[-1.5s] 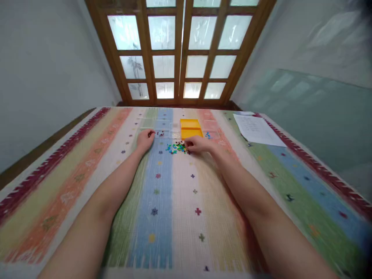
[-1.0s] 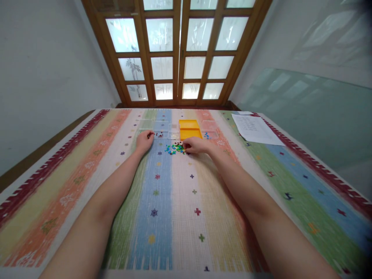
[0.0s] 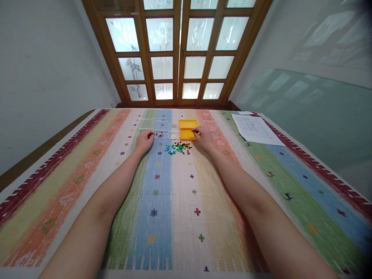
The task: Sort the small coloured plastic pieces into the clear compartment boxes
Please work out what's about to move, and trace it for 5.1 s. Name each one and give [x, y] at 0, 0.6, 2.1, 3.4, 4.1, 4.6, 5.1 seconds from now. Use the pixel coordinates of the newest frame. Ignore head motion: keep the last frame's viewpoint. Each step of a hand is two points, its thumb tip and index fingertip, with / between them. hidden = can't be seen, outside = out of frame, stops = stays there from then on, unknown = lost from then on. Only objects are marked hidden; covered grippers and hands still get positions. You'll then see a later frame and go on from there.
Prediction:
left hand: [153, 136]/[155, 135] [153, 136]/[156, 136] [169, 142]/[174, 136] [157, 134]/[161, 129] [158, 138]/[161, 133] [161, 141]/[163, 133] [162, 141]/[164, 135]
right hand: [195, 132]/[191, 132] [193, 134]/[191, 130] [192, 135]/[189, 135] [181, 139]/[179, 140] [174, 142]/[174, 143] [178, 133]/[176, 133] [183, 138]/[180, 138]

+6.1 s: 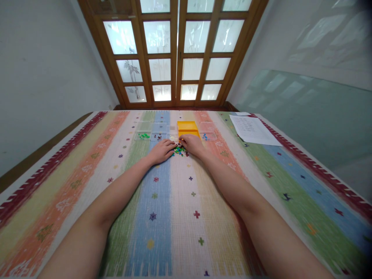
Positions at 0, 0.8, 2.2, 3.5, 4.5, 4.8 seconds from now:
left hand: [174, 152]/[179, 147] [170, 149]/[172, 150] [167, 148]/[169, 148] [168, 149]/[170, 148] [169, 149]/[171, 148] [173, 152]/[177, 152]
right hand: [180, 141]/[180, 141] [178, 144]/[175, 145] [176, 138]/[176, 139] [177, 145]/[175, 145] [176, 145]/[174, 147] [180, 140]/[179, 141]

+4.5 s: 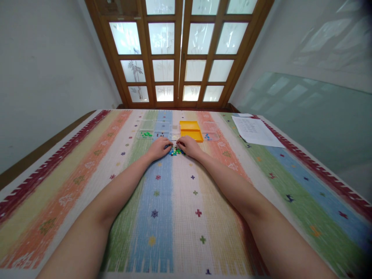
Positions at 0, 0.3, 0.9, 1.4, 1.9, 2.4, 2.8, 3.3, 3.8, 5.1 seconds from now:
small dark plastic piece: hidden hidden [177, 145] [173, 139] [162, 135] hidden hidden hidden hidden hidden
small yellow plastic piece: hidden hidden hidden hidden hidden hidden hidden [178, 151] [179, 148] [192, 133]
left hand: [171, 148]/[174, 147] [175, 150]/[179, 150] [175, 150]/[180, 149] [171, 146]/[176, 141] [160, 138]/[163, 134] [160, 138]/[162, 134] [160, 138]/[163, 134] [161, 139]/[164, 135] [161, 139]/[164, 135] [168, 146]/[169, 147]
right hand: [178, 144]/[177, 145] [183, 139]/[181, 140] [182, 140]/[181, 140] [182, 140]/[180, 141] [182, 141]/[180, 141] [182, 141]/[180, 141] [184, 141]/[182, 142] [180, 154]/[181, 153] [182, 150]/[179, 149] [193, 134]/[191, 134]

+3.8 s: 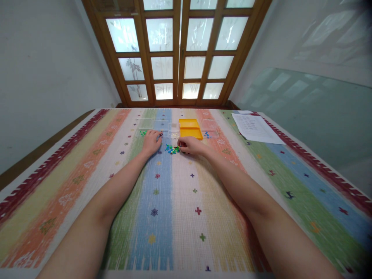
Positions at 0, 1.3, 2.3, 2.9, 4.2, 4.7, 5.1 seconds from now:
small yellow plastic piece: [178, 146] [191, 131] hidden hidden hidden hidden hidden
small green plastic piece: hidden [168, 145] [145, 129] hidden hidden hidden hidden
left hand: [160, 138]/[163, 134] [167, 145]/[169, 146] [144, 130]/[146, 129] [141, 130]/[142, 129] [165, 145]/[167, 145] [167, 148]/[167, 149] [169, 148]/[169, 149]
right hand: [181, 148]/[179, 147] [193, 132]/[190, 133] [189, 135]/[187, 136] [189, 135]/[186, 136] [188, 149]/[188, 151] [183, 152]/[181, 151] [181, 151]/[177, 150]

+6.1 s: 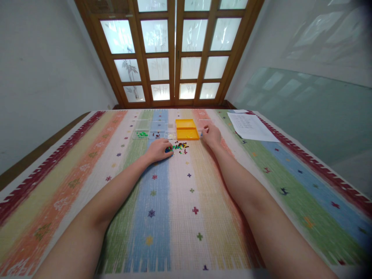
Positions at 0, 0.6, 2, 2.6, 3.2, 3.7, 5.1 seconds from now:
small green plastic piece: [172, 149] [171, 149] [142, 133] hidden hidden hidden hidden
small dark plastic piece: hidden hidden hidden hidden [179, 151] [167, 141] [154, 135]
left hand: [173, 152]/[172, 151] [171, 152]/[173, 151] [141, 134]/[141, 131] [175, 150]/[179, 149] [178, 154]/[180, 155] [167, 143]/[168, 143] [153, 136]/[155, 136]
right hand: [205, 131]/[204, 129] [197, 132]/[195, 132] [190, 137]/[187, 136] [189, 137]/[187, 137] [189, 137]/[187, 137] [189, 137]/[187, 137] [182, 142]/[180, 143]

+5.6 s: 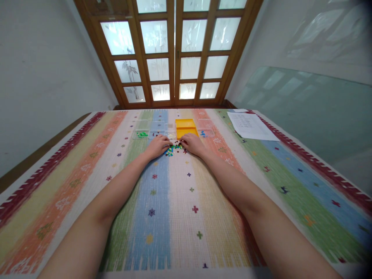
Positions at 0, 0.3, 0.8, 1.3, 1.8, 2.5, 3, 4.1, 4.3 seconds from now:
small dark plastic piece: hidden hidden [171, 144] [161, 136] [153, 134] hidden hidden hidden hidden
small green plastic piece: hidden hidden hidden hidden hidden hidden [169, 150] [151, 133] hidden
left hand: [170, 147]/[174, 146] [171, 147]/[173, 147] [171, 145]/[172, 146] [160, 137]/[161, 137] [152, 135]/[153, 135] [165, 153]/[167, 154] [167, 154]/[168, 154] [152, 135]/[154, 131] [157, 137]/[159, 135]

